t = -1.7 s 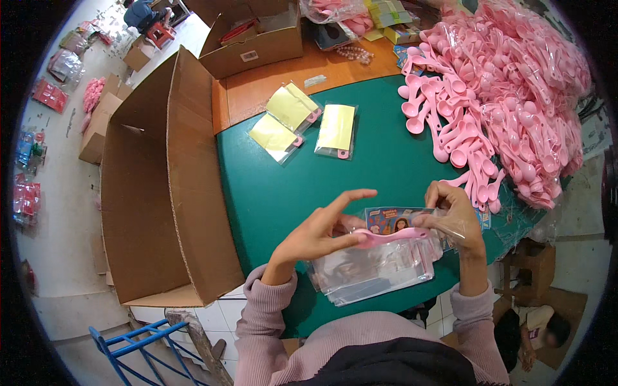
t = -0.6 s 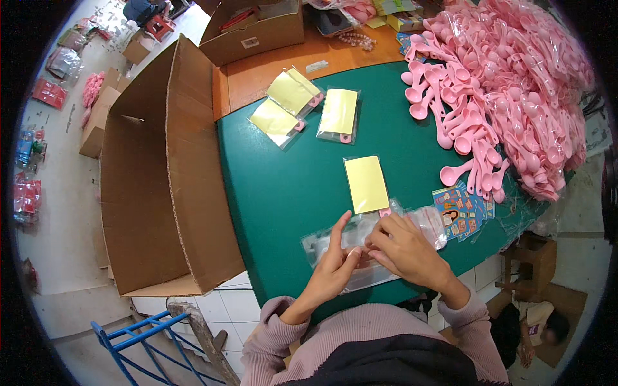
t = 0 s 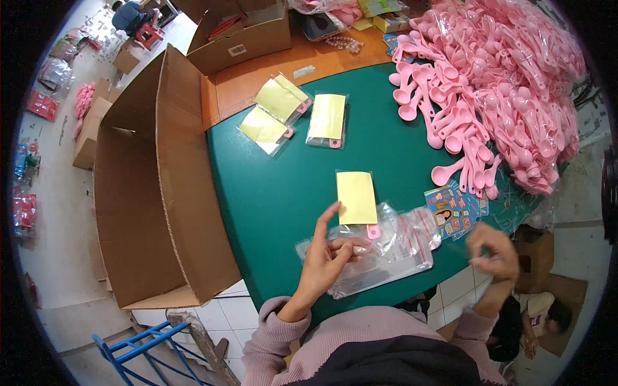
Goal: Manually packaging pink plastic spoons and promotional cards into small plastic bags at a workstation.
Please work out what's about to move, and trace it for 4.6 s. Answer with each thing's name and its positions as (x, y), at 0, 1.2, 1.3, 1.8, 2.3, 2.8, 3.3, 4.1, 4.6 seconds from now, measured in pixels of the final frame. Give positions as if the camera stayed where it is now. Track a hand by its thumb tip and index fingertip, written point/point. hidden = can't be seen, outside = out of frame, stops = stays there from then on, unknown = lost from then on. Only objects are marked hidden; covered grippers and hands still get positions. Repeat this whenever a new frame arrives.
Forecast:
clear packet with pink spoon and card: (356, 205) (357, 206) (355, 205) (353, 206) (317, 152) (314, 164) stops
pink plastic spoon: (449, 171) (449, 171) (449, 171) (449, 171) (446, 168) (424, 226) (424, 216) (418, 216) (415, 213)
left hand: (351, 243)/(340, 209) (349, 247)/(346, 244) (348, 245)/(344, 244) (344, 241)/(339, 229) (361, 223)/(355, 202) (378, 234)/(372, 225) (369, 231)/(365, 212) (376, 230)/(375, 212) (375, 229)/(376, 218)
right hand: (469, 267)/(474, 256) (379, 236)/(383, 233) (380, 230)/(384, 228) (378, 231)/(373, 216) (458, 172)/(452, 159) (440, 230)/(433, 214) (444, 206)/(445, 196) (439, 206)/(453, 198) (439, 201)/(454, 191)

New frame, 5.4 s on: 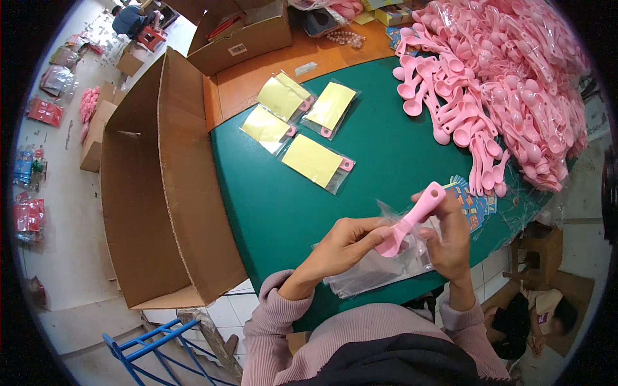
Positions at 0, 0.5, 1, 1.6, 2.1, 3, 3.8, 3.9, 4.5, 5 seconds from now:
pink plastic spoon: (410, 221) (365, 253) (361, 250) (360, 254) (363, 253) (383, 251) (394, 210) (395, 211) (385, 233) (387, 242)
clear plastic bag: (377, 245) (372, 243) (370, 238) (371, 243) (372, 246) (392, 240) (380, 191) (381, 192) (372, 212) (374, 220)
blue picture card with yellow back: (463, 202) (463, 202) (467, 200) (446, 190) (422, 223) (389, 236) (378, 185) (379, 185) (371, 204) (374, 213)
left hand: (387, 230)/(394, 234) (383, 222)/(398, 226) (377, 213)/(393, 215) (387, 222)/(396, 224) (388, 223)/(395, 227) (369, 251)/(356, 186) (364, 256)/(352, 223) (365, 254)/(354, 223) (362, 252)/(364, 236) (356, 265)/(365, 260)
right hand: (412, 228)/(425, 196) (423, 242)/(410, 233) (476, 215)/(483, 196) (479, 181)/(470, 164) (453, 209)/(441, 192) (415, 237)/(428, 232) (384, 264)/(384, 248) (382, 262)/(384, 249) (433, 291)/(436, 282) (397, 264)/(400, 246)

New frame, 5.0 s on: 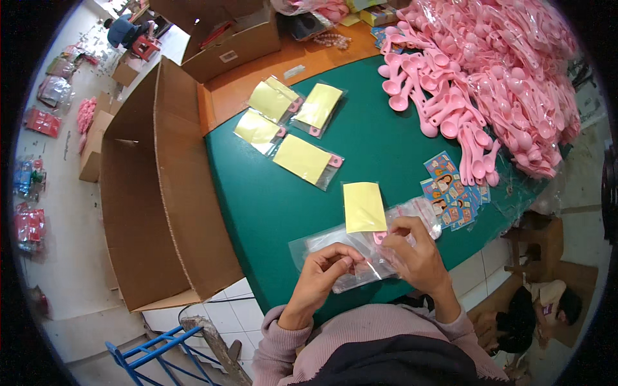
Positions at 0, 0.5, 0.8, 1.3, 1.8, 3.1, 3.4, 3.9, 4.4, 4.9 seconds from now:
pink plastic spoon: (380, 235) (386, 249) (384, 248) (378, 236) (333, 142) stops
clear plastic bag: (365, 214) (369, 223) (368, 223) (363, 208) (314, 126) stops
blue picture card with yellow back: (364, 207) (368, 218) (366, 218) (361, 203) (311, 122) stops
pink plastic spoon: hidden hidden hidden (466, 162) (461, 160) (413, 198) (404, 209) (378, 233) (355, 238) (363, 242)
blue picture card with yellow back: hidden hidden hidden (448, 186) (448, 186) hidden hidden hidden (452, 187) (424, 207)
left hand: (350, 259)/(358, 253) (364, 262)/(358, 255) (358, 253)/(352, 247) (354, 239)/(349, 205) (367, 231)/(364, 213) (372, 220)/(368, 196) (372, 220)/(369, 196) (379, 222)/(387, 233) (364, 206)/(376, 206) (371, 213)/(381, 217)
right hand: (391, 257)/(392, 238) (390, 256)/(393, 249) (391, 240)/(398, 239) (421, 221)/(419, 204) (467, 153)/(474, 145) (444, 195)/(443, 190) (434, 201)/(433, 192) (409, 206)/(413, 196) (453, 182)/(460, 165) (436, 191)/(435, 174)

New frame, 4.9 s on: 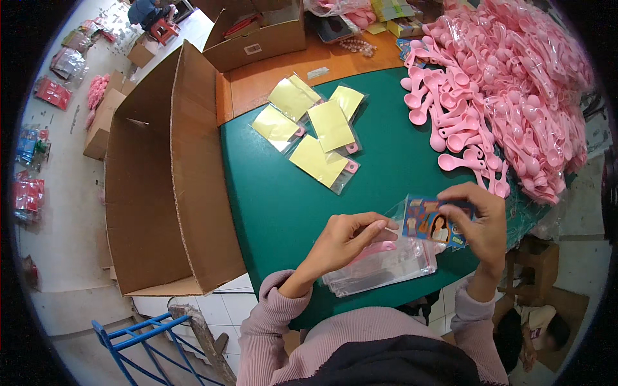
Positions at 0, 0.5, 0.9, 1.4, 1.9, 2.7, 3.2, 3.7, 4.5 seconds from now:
pink plastic spoon: (373, 249) (378, 252) (376, 250) (377, 252) (378, 250) (374, 254) (381, 255) (386, 241) (392, 226)
clear plastic bag: (372, 244) (375, 248) (374, 247) (374, 247) (375, 247) (376, 247) (382, 244) (387, 232) (398, 225)
blue picture card with yellow back: (436, 221) (425, 238) (424, 236) (425, 231) (422, 235) (408, 239) (389, 237) (387, 225) (393, 213)
left hand: (383, 221)/(390, 226) (386, 225)/(391, 229) (386, 223)/(389, 227) (387, 225)/(389, 229) (388, 228)/(388, 229) (388, 232)/(390, 226) (388, 239)/(385, 211) (385, 228)/(376, 212) (396, 260)/(388, 235)
right hand: (448, 206)/(449, 190) (436, 220)/(432, 211) (433, 221)/(429, 213) (435, 215)/(433, 206) (429, 221)/(426, 213) (423, 229)/(423, 220) (407, 237)/(402, 225) (414, 235)/(413, 227) (414, 240)/(416, 221)

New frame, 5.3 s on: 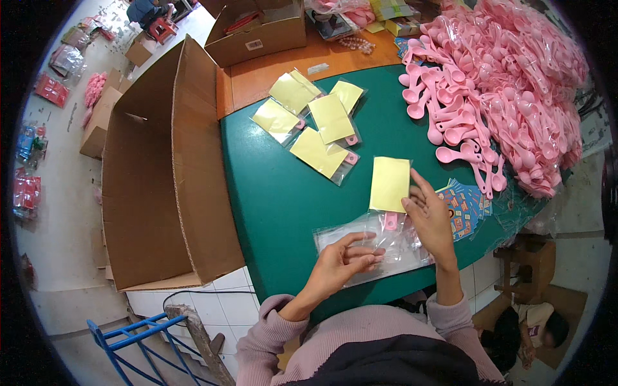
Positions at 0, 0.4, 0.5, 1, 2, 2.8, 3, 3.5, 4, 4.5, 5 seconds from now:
pink plastic spoon: (390, 218) (385, 221) (385, 221) (383, 224) (389, 240) (389, 241) (391, 242) (389, 245) (391, 246) (389, 246) (383, 232)
clear plastic bag: (390, 196) (386, 198) (385, 199) (384, 206) (385, 220) (383, 221) (384, 222) (385, 221) (384, 222) (383, 221) (374, 201)
blue picture card with yellow back: (390, 184) (386, 189) (385, 190) (385, 194) (384, 208) (383, 210) (382, 212) (384, 213) (384, 213) (382, 213) (373, 193)
left hand: (372, 258)/(371, 233) (364, 254)/(355, 222) (364, 253)/(354, 222) (362, 240)/(358, 216) (369, 264)/(374, 246) (391, 286)/(404, 279) (368, 267)/(377, 254) (373, 264)/(369, 255) (373, 257)/(368, 252) (369, 246)/(362, 244) (359, 233)/(355, 200)
right hand: (402, 203)/(406, 176) (376, 262)/(376, 248) (375, 263)/(376, 251) (423, 285)/(429, 275) (403, 254)/(405, 244) (400, 255)/(404, 245) (401, 256)/(405, 246) (404, 256)/(406, 250) (403, 243)/(405, 242) (404, 242)/(409, 237) (427, 219)/(422, 203)

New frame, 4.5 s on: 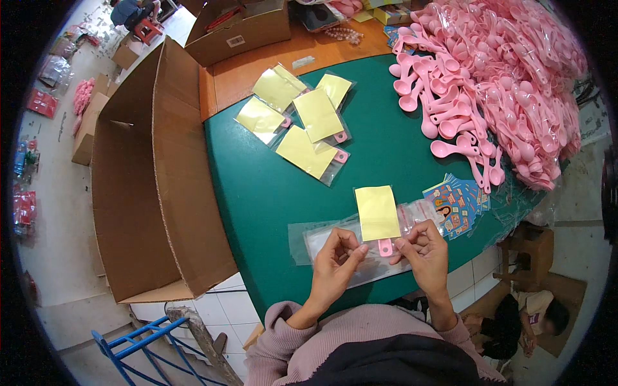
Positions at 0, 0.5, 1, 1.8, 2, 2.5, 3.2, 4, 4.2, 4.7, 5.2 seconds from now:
pink plastic spoon: (384, 246) (377, 233) (290, 141) stops
clear plastic bag: (378, 220) (368, 200) (286, 117) stops
blue picture card with yellow back: (377, 212) (366, 193) (285, 112) stops
pink plastic spoon: (454, 150) (454, 150) (449, 152) (419, 206) (415, 206) (402, 211) (398, 209) (352, 243) (351, 243) (356, 252) (358, 256)
clear plastic bag: hidden hidden (360, 241) (360, 239) (360, 239) (360, 241) (364, 235) (359, 229) (359, 229) (363, 239) (363, 249)
pink plastic spoon: hidden (468, 147) (462, 151) (421, 191) (421, 191) (421, 191) (421, 191) (421, 191) (421, 191) (423, 190) (416, 190)
blue picture card with yellow back: (442, 205) (442, 205) (442, 205) (442, 205) (442, 205) (442, 205) (442, 205) (442, 205) (442, 205) (467, 187) (421, 233)
left hand: (364, 248)/(356, 245) (352, 236)/(348, 201) (379, 221)/(375, 206) (381, 215)/(379, 195) (379, 214)/(378, 194) (384, 211)/(391, 205) (370, 213)/(378, 218) (366, 196)/(380, 204) (367, 197)/(380, 206) (378, 208)/(389, 215) (390, 225)/(393, 227)
right hand: (400, 241)/(406, 236) (424, 218)/(419, 200) (464, 160)/(463, 151) (450, 200)/(454, 191) (446, 201)/(449, 191) (434, 197)/(437, 190) (423, 195)/(431, 180) (448, 203)/(448, 188) (457, 217)/(459, 201) (481, 196)/(484, 186) (433, 215)/(429, 206)

